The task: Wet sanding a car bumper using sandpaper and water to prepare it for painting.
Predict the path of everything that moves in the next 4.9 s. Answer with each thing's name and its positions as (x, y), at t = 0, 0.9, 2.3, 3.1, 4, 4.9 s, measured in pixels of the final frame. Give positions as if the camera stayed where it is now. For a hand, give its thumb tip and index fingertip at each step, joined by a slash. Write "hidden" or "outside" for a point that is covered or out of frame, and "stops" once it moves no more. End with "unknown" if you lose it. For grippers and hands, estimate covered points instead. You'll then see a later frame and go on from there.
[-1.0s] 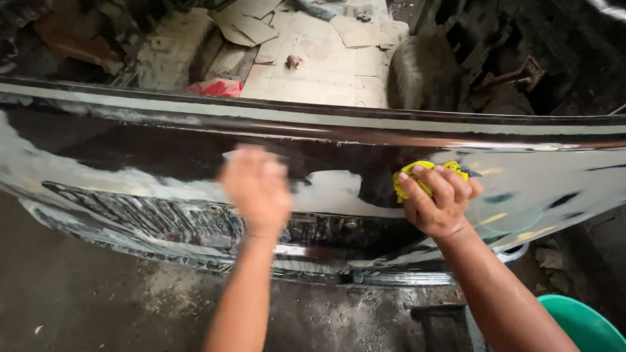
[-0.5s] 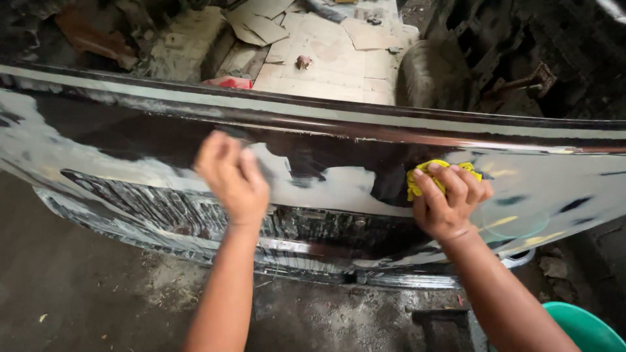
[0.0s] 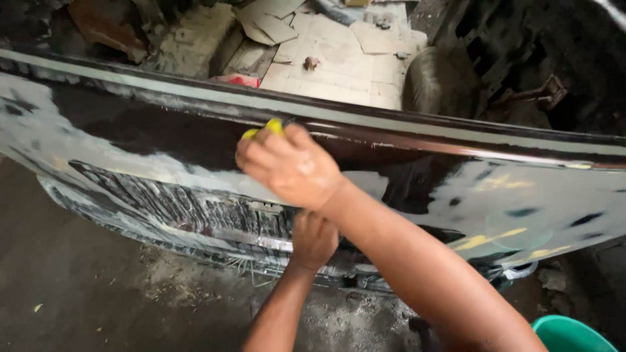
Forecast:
yellow cloth: (266, 131) (400, 182) (410, 182) (388, 173) (393, 183) (297, 214)
small dark piece of sandpaper: (284, 149) (348, 179) (361, 190) (293, 148) (333, 187) (201, 176)
left hand: (333, 215)/(332, 202) (343, 193)/(343, 182) (363, 203)/(360, 197) (301, 169)/(300, 159) (329, 206)/(334, 189) (217, 180)/(202, 172)
right hand: (268, 169)/(241, 148) (386, 190)/(376, 184) (397, 199)/(384, 185) (373, 186)/(373, 174) (382, 194)/(375, 183) (305, 236)/(280, 222)

